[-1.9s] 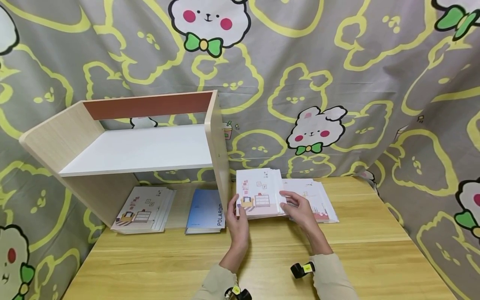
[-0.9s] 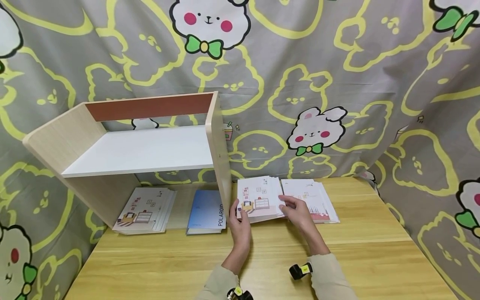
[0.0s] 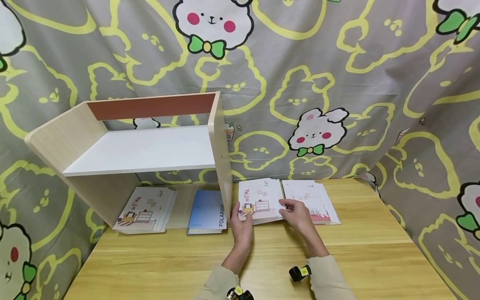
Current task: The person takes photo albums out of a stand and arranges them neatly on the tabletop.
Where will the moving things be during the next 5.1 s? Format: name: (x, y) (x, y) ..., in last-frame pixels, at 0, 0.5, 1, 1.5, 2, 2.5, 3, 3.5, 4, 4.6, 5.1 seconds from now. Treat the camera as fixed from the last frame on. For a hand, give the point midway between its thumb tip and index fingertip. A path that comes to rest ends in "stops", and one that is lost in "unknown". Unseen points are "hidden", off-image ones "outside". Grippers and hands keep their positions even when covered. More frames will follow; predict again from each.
left hand: (243, 210) (244, 210) (244, 210) (244, 209) (245, 209) (247, 210) (247, 217) (244, 221) (233, 221) (214, 216) (200, 212)
right hand: (281, 207) (282, 210) (282, 209) (282, 209) (278, 208) (279, 205) (280, 200) (286, 200) (290, 200) (285, 202) (275, 201)

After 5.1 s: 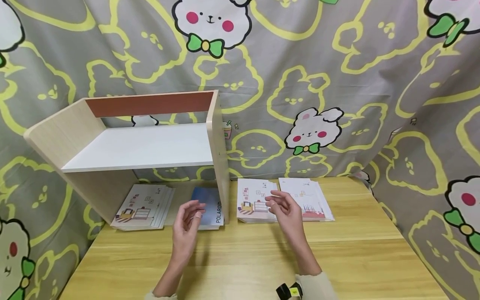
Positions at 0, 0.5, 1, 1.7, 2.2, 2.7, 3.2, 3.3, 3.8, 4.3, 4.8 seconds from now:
left hand: (198, 209) (190, 208) (185, 207) (180, 209) (181, 212) (180, 214) (181, 215) (182, 215) (185, 217) (187, 217) (189, 217)
right hand: (272, 198) (268, 198) (263, 202) (255, 208) (249, 212) (246, 213) (240, 219) (239, 220) (233, 224) (226, 226) (220, 228)

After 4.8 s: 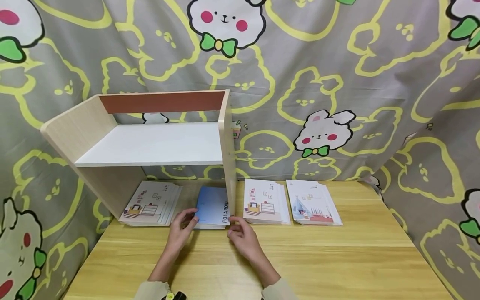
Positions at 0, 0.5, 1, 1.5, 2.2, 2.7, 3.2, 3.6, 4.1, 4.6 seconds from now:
blue Polaroid photo album: (213, 207) (212, 207) (212, 209) (210, 211) (209, 213) (205, 213) (203, 213) (202, 212) stops
left hand: (196, 215) (196, 216) (196, 217) (195, 219) (192, 224) (186, 228) (183, 229) (181, 227) stops
right hand: (227, 228) (224, 225) (225, 225) (223, 227) (220, 231) (217, 229) (217, 230) (217, 228) stops

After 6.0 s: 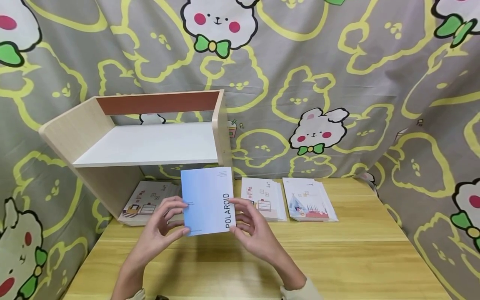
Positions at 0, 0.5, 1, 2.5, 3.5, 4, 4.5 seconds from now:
blue Polaroid photo album: (208, 201) (215, 199) (225, 197) (248, 193) (260, 189) (262, 192) (266, 194)
left hand: (186, 221) (193, 218) (203, 215) (227, 210) (240, 207) (243, 210) (247, 211)
right hand: (229, 217) (237, 215) (247, 213) (274, 206) (286, 203) (289, 202) (292, 200)

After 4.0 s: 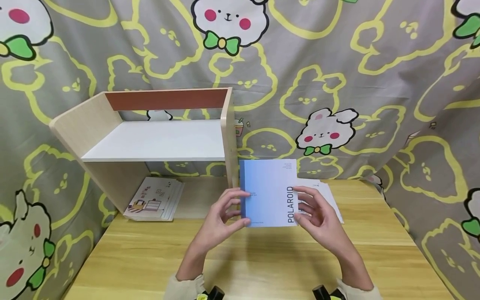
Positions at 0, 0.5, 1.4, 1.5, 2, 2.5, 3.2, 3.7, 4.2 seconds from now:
blue Polaroid photo album: (269, 193) (273, 194) (275, 196) (274, 196) (275, 199) (275, 202) (278, 204) stops
left hand: (250, 210) (254, 210) (255, 210) (255, 210) (255, 210) (258, 212) (260, 214) stops

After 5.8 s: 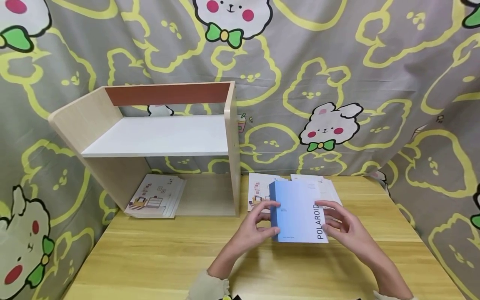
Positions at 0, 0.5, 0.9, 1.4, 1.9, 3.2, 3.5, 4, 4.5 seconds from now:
blue Polaroid photo album: (298, 211) (305, 216) (312, 220) (320, 226) (328, 231) (337, 240) stops
left hand: (282, 219) (288, 223) (296, 227) (304, 231) (311, 237) (323, 248) stops
right hand: (321, 215) (327, 219) (335, 224) (344, 230) (352, 234) (363, 242) (361, 244) (359, 246) (358, 246)

